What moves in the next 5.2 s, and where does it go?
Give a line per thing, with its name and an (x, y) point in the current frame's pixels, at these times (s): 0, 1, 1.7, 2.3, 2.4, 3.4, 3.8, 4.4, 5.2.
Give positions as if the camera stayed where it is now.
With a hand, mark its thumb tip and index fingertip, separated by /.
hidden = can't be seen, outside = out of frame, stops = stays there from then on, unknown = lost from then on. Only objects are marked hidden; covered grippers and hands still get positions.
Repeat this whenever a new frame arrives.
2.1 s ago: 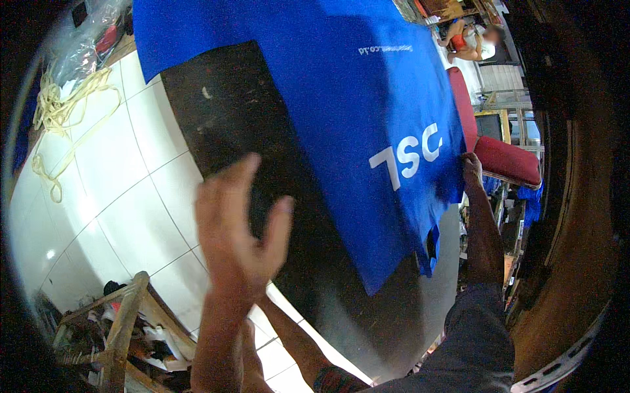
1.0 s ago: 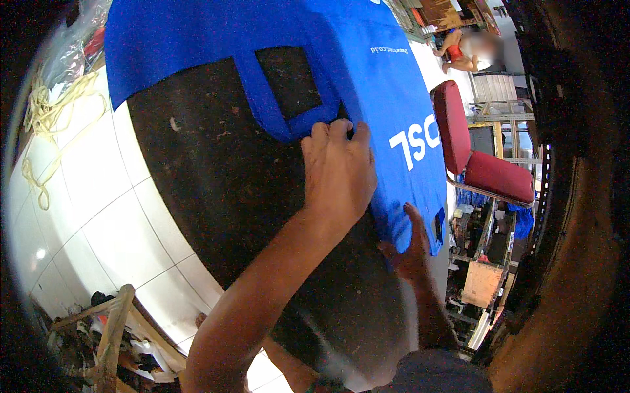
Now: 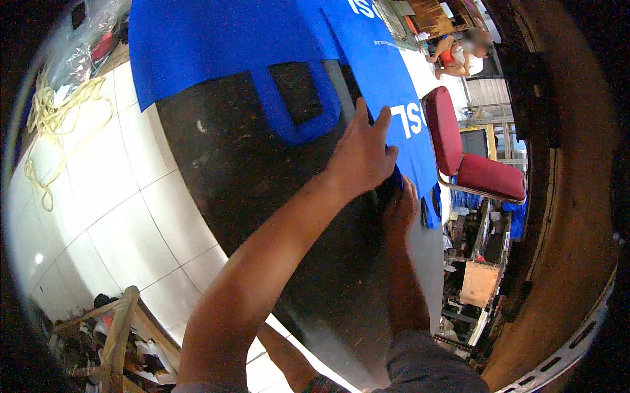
blue DSL-printed tote bag: (397, 100) (425, 64) stops
blue DSL-printed tote bag: hidden hidden hidden hidden hidden hidden (252, 88) (310, 67) (327, 49)
right hand: (400, 186)/(402, 174) (194, 323)/(183, 267) unknown

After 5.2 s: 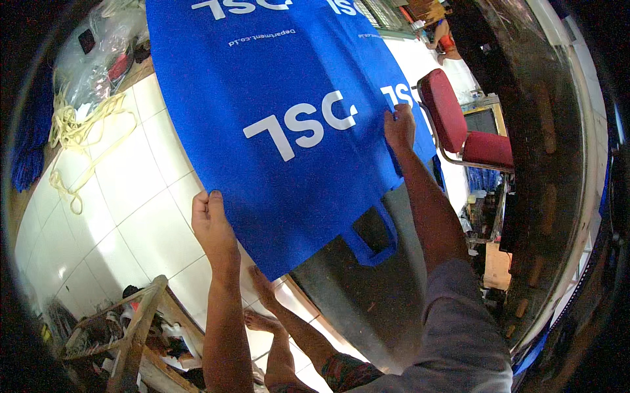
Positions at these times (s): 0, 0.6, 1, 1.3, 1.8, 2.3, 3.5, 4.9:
left hand: (215, 192)/(220, 194) (214, 193)/(221, 194) (218, 190)/(223, 190) (218, 190)/(223, 190) (218, 192)/(221, 186) (267, 309)/(264, 303) outside outside
right hand: (388, 111)/(397, 106) (390, 127)/(396, 127) (393, 127)/(396, 128) (394, 127)/(396, 127) (398, 128)/(402, 123) (345, 219)/(350, 204) (327, 352)/(324, 343) (367, 373)/(366, 364)

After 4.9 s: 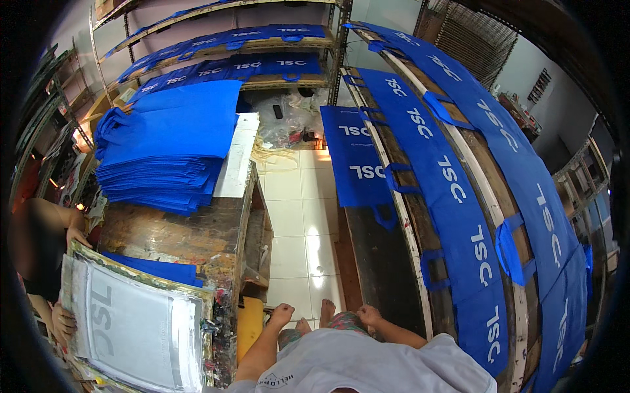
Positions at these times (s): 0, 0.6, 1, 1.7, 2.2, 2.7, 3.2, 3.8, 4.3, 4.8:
blue DSL-printed tote bag: (153, 270) (153, 270) (153, 270) (153, 270) (153, 270) (153, 270) (153, 270) (153, 270) (133, 190) (136, 193)
left hand: (293, 308)/(291, 308) (285, 317)/(283, 317) (288, 337)/(287, 340) (307, 302)/(303, 301) (301, 270)/(298, 267) (258, 235)/(247, 226) (263, 251)/(250, 241) (230, 216)/(213, 208) (178, 152)/(169, 148) (140, 107)/(137, 106)
right hand: (357, 311)/(359, 310) (351, 309)/(353, 308) (357, 306)/(359, 305) (365, 297)/(366, 296) (367, 299)/(369, 298) (354, 271)/(356, 270) (345, 263)/(347, 263) (325, 227)/(326, 227) (328, 234)/(330, 233) (330, 233)/(332, 234)

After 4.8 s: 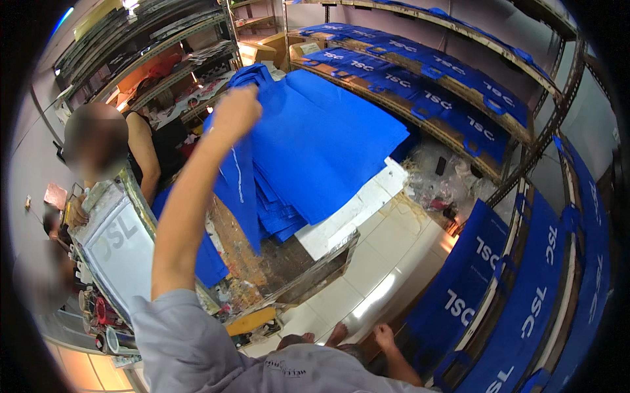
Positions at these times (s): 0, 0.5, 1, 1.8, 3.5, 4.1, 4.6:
blue DSL-printed tote bag: (231, 167) (318, 213) (381, 392) (342, 370) (423, 384) stops
right hand: (375, 327)/(377, 328) (304, 317)/(328, 292) outside outside outside outside outside

